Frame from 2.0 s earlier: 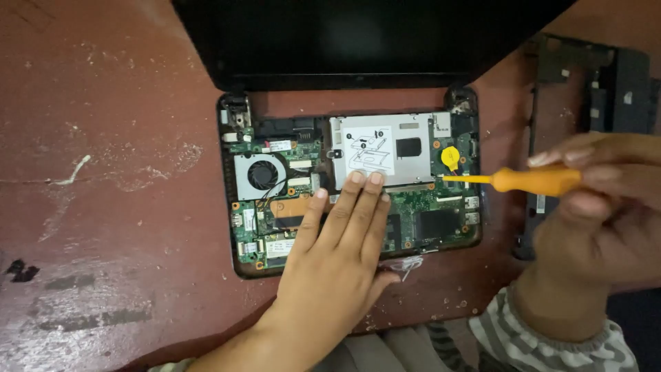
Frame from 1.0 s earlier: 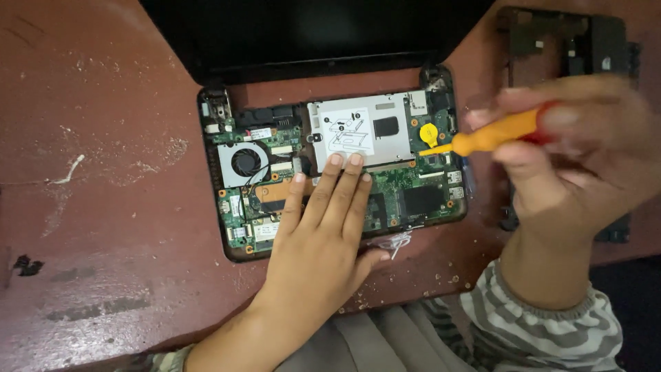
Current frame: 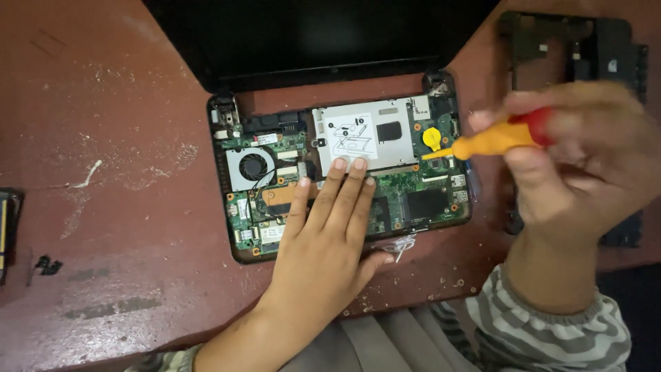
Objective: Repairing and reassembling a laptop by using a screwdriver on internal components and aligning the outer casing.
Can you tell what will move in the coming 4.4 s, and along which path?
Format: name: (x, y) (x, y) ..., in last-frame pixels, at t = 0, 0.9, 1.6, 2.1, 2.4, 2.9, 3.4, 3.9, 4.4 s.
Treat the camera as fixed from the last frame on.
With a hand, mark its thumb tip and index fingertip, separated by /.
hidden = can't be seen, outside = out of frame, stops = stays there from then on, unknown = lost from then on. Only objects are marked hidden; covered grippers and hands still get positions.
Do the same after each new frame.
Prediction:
orange screwdriver with red cap: (494, 139) (484, 155) (490, 155) (491, 148) (491, 143) (484, 159) (482, 162) (482, 155) (497, 149)
right hand: (517, 141)/(539, 127) (510, 172)/(531, 154) (463, 159)/(516, 140) (473, 157)/(517, 148) (508, 144)/(523, 123) (480, 151)/(524, 134) (508, 164)/(506, 116) (516, 157)/(491, 96) (523, 144)/(494, 112)

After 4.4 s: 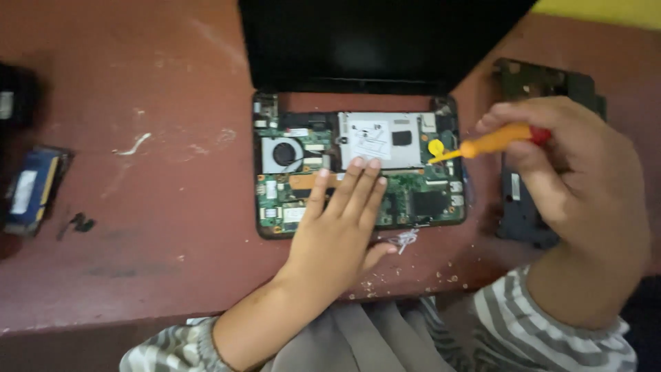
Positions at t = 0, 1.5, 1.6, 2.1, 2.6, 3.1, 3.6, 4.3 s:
orange screwdriver with red cap: (494, 142) (486, 144) (498, 136) (487, 144) (485, 144) (434, 73) (403, 86) (409, 85)
left hand: (397, 250)/(384, 178) (396, 248)/(384, 178) (396, 246)/(383, 176) (396, 245)/(385, 173) (398, 246)/(385, 176) (322, 139)/(336, 118) (329, 136)/(329, 133) (329, 131)/(328, 130)
right hand: (514, 136)/(493, 114) (484, 132)/(494, 126) (520, 141)/(510, 98) (465, 140)/(505, 129) (469, 127)/(503, 119) (443, 63)/(481, 18) (415, 79)/(445, 48) (414, 73)/(438, 53)

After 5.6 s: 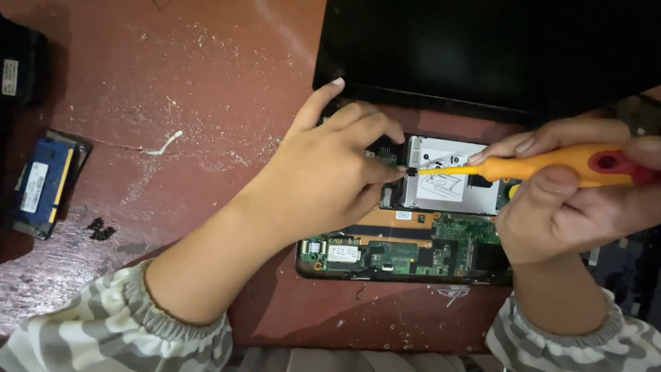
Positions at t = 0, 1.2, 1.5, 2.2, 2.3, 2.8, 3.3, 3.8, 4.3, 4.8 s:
orange screwdriver with red cap: (537, 167) (497, 173) (495, 178) (506, 178) (509, 173) (511, 174) (510, 178) (504, 189) (516, 178) (506, 196)
left hand: (390, 178)/(396, 181) (380, 180)/(399, 176) (385, 179)/(392, 180) (381, 176)/(380, 162) (379, 180)/(381, 156) (355, 157)/(364, 145) (360, 150)/(367, 142) stops
right hand: (568, 168)/(636, 140) (513, 191)/(520, 153) (515, 176)/(541, 170) (511, 160)/(543, 156) (552, 171)/(561, 140) (526, 183)/(572, 161) (527, 193)/(561, 152) (482, 174)/(511, 201) (518, 199)/(575, 146) (498, 215)/(533, 205)

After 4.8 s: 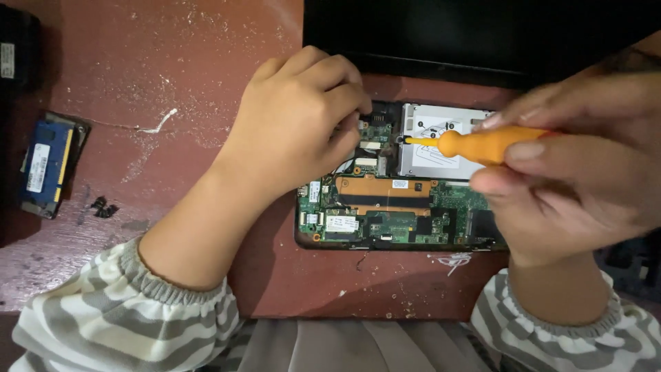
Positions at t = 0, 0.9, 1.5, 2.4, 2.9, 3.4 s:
orange screwdriver with red cap: (491, 146) (491, 138) (486, 143) outside hidden hidden
left hand: (347, 115)/(358, 111) (352, 114)/(360, 109) (351, 117)/(363, 110) (335, 230)/(346, 204) (372, 285)/(345, 207) (394, 284)/(352, 220)
right hand: (482, 165)/(517, 153) (469, 147)/(511, 150) (480, 118)/(486, 103) outside unknown

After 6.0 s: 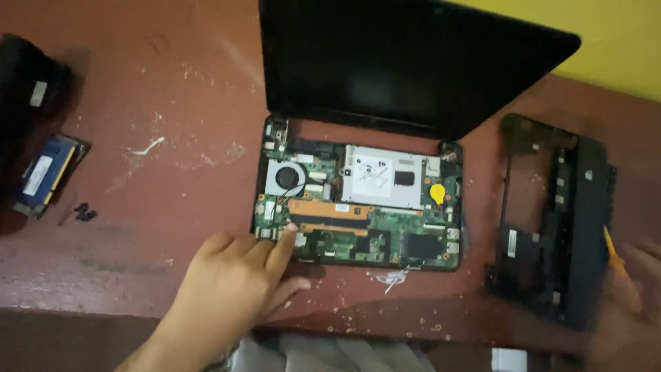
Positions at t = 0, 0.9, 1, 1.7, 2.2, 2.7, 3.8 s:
orange screwdriver with red cap: (618, 265) (583, 259) (583, 259) (583, 259) (583, 259) (583, 259) hidden
black plastic laptop casing frame: (553, 219) (553, 219) (553, 219) (553, 219) (548, 216) (545, 228) (505, 233)
left hand: (307, 281)/(287, 234) (279, 266)/(251, 190) (280, 262)/(257, 189) (278, 256)/(281, 224) (278, 256)/(280, 226) (275, 258)/(280, 228) (282, 220)/(291, 219)
right hand: (571, 259)/(571, 228) (415, 241)/(429, 196) (415, 240)/(428, 192) (523, 331)/(554, 274) (537, 319)/(556, 269) (530, 323)/(547, 283) (497, 312)/(519, 291)

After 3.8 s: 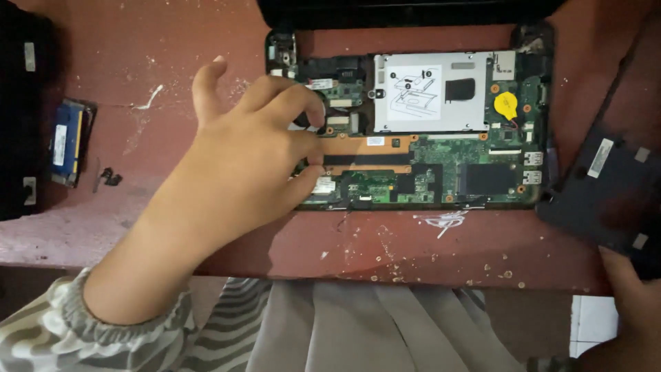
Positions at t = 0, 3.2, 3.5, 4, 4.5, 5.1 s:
black plastic laptop casing frame: (625, 145) (579, 136) stops
left hand: (314, 155)/(326, 153) (326, 131)/(306, 152) (291, 129)/(294, 152) (291, 123)/(290, 154) (290, 118)/(299, 143) (301, 123)/(298, 141)
right hand: (601, 246)/(639, 219) (547, 254)/(582, 184) (336, 179)/(344, 157) (341, 159)/(341, 152) (340, 157)/(340, 156) (329, 155)/(335, 157)

